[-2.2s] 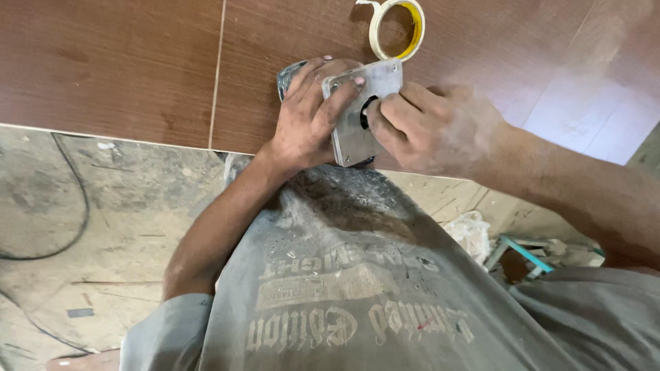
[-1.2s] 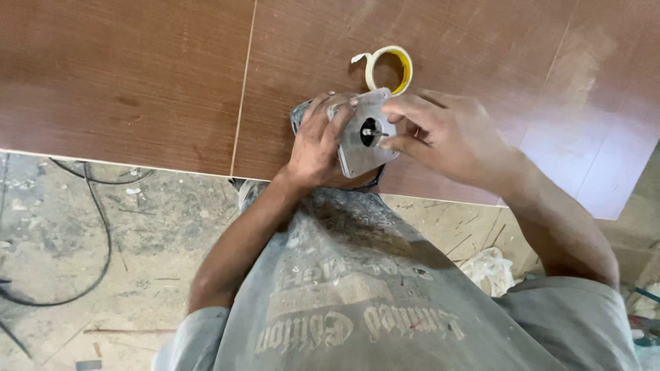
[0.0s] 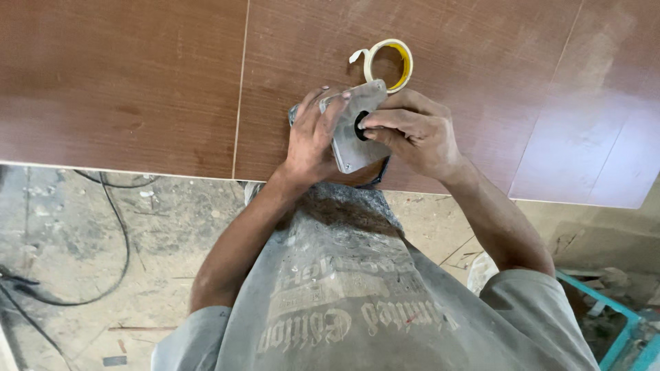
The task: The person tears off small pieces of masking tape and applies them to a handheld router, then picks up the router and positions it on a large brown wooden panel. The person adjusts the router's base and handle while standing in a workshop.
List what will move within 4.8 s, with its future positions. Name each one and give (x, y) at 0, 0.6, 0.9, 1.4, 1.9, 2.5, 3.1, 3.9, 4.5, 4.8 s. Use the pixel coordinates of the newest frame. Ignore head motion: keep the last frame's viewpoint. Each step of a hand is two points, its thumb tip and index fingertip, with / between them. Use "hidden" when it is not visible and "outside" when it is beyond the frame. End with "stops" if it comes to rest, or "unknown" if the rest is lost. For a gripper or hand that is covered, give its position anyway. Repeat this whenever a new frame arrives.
handheld trim router with clear base: (351, 127) (348, 125) (349, 123) (343, 128) (341, 127) (344, 126) (346, 127) (352, 109) (357, 116) (326, 129)
left hand: (365, 151)/(345, 98) (359, 149)/(342, 96) (357, 148)/(336, 95) (360, 180)/(302, 99) (335, 179)/(281, 106) (361, 176)/(316, 96) (365, 162)/(321, 86) (386, 134)/(359, 62) (385, 148)/(371, 89) (337, 147)/(299, 109)
right hand: (367, 135)/(369, 121) (361, 134)/(363, 121) (362, 135)/(366, 116) (368, 136)/(372, 87) (366, 137)/(377, 93) (354, 134)/(357, 120) (351, 133)/(359, 122) (395, 94)/(396, 89) (393, 115)/(394, 106) (335, 134)/(344, 111)

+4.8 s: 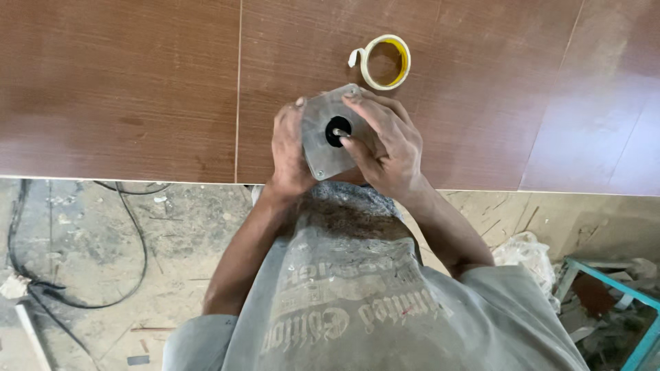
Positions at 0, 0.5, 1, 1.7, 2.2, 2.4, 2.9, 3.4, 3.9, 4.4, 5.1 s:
handheld trim router with clear base: (331, 133) (321, 130) (323, 130) (333, 135) (345, 146) (303, 227) (252, 321) outside outside (1, 260) (92, 208)
left hand: (344, 150)/(303, 114) (341, 152)/(295, 103) (345, 149)/(301, 109) (351, 145)/(315, 106) (370, 164)/(306, 101) (334, 240)/(242, 216) (254, 328)/(199, 335) outside outside outside/(5, 247) (83, 210)/(91, 207)
right hand: (340, 137)/(348, 114) (327, 141)/(330, 122) (327, 135)/(337, 127) (350, 141)/(352, 131) (372, 154)/(358, 130) (345, 217)/(312, 186) (283, 328)/(230, 294) outside outside outside/(7, 250) (78, 202)/(101, 198)

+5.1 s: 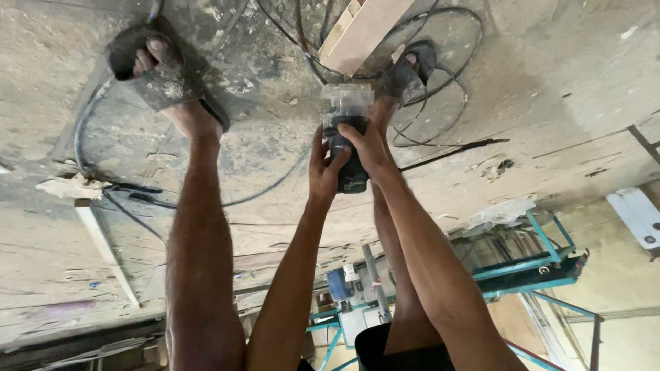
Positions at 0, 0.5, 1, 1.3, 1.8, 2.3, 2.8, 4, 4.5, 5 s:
handheld trim router with clear base: (348, 136) (358, 127) (372, 122) (379, 124) (405, 112) (418, 104) (421, 90) (422, 93) (429, 90) (427, 91)
left hand: (350, 146)/(323, 116) (364, 125)/(334, 117) (381, 115)/(344, 113) (388, 113)/(349, 110) (415, 103)/(369, 108) (426, 100)/(373, 106) (444, 89)/(383, 91) (441, 93)/(388, 85) (448, 97)/(396, 85) (447, 91)/(397, 77)
right hand: (336, 123)/(340, 107) (354, 107)/(348, 108) (365, 93)/(355, 98) (368, 94)/(357, 102) (395, 75)/(378, 87) (440, 76)/(424, 92) (459, 103)/(451, 93) (462, 113)/(453, 101) (470, 117)/(460, 100) (469, 109)/(456, 97)

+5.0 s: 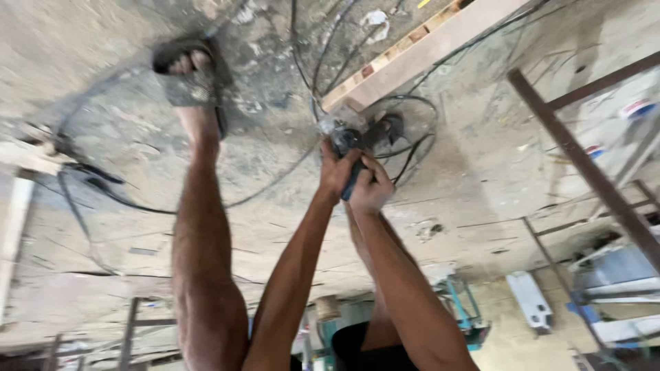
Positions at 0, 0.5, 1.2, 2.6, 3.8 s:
handheld trim router with clear base: (346, 144) (348, 144) (348, 147) outside outside
left hand: (359, 148)/(329, 130) (360, 150)/(330, 133) (357, 152)/(329, 136) outside outside
right hand: (370, 163)/(364, 153) (370, 166)/(364, 155) (367, 168)/(364, 155) outside outside

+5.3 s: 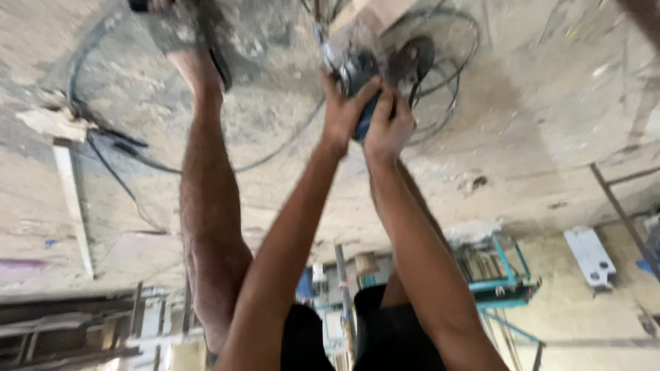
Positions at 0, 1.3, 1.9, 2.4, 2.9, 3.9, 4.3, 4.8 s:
left hand: (372, 82)/(326, 69) (363, 97)/(359, 89) (359, 97)/(357, 90) (357, 96)/(357, 91) (355, 93)/(355, 86) (358, 97)/(358, 91) (358, 92)/(360, 85) (354, 98)/(354, 90)
right hand: (388, 93)/(384, 84) (376, 100)/(375, 88) (373, 101)/(371, 89) (372, 100)/(370, 89) (369, 90)/(369, 81) (372, 99)/(372, 87) (373, 91)/(372, 81) (367, 95)/(366, 86)

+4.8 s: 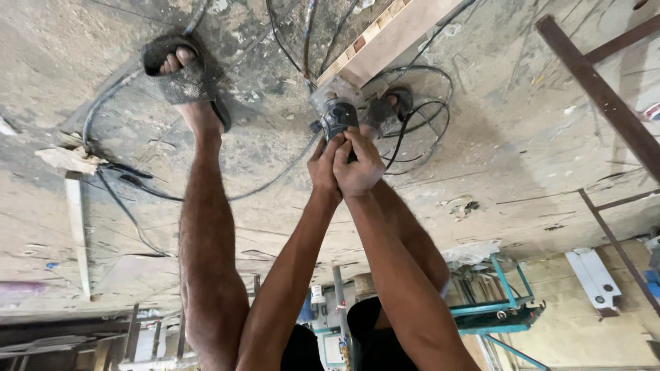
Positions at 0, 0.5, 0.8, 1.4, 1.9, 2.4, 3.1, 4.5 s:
handheld trim router with clear base: (338, 117) (340, 120) (339, 119) (311, 261) outside outside outside outside
left hand: (338, 139)/(339, 131) (337, 140)/(337, 133) (339, 134)/(340, 125) (313, 312)/(282, 244) outside outside outside outside
right hand: (349, 139)/(348, 131) (350, 141)/(348, 132) (349, 134)/(349, 125) (310, 341)/(341, 228) outside outside outside outside

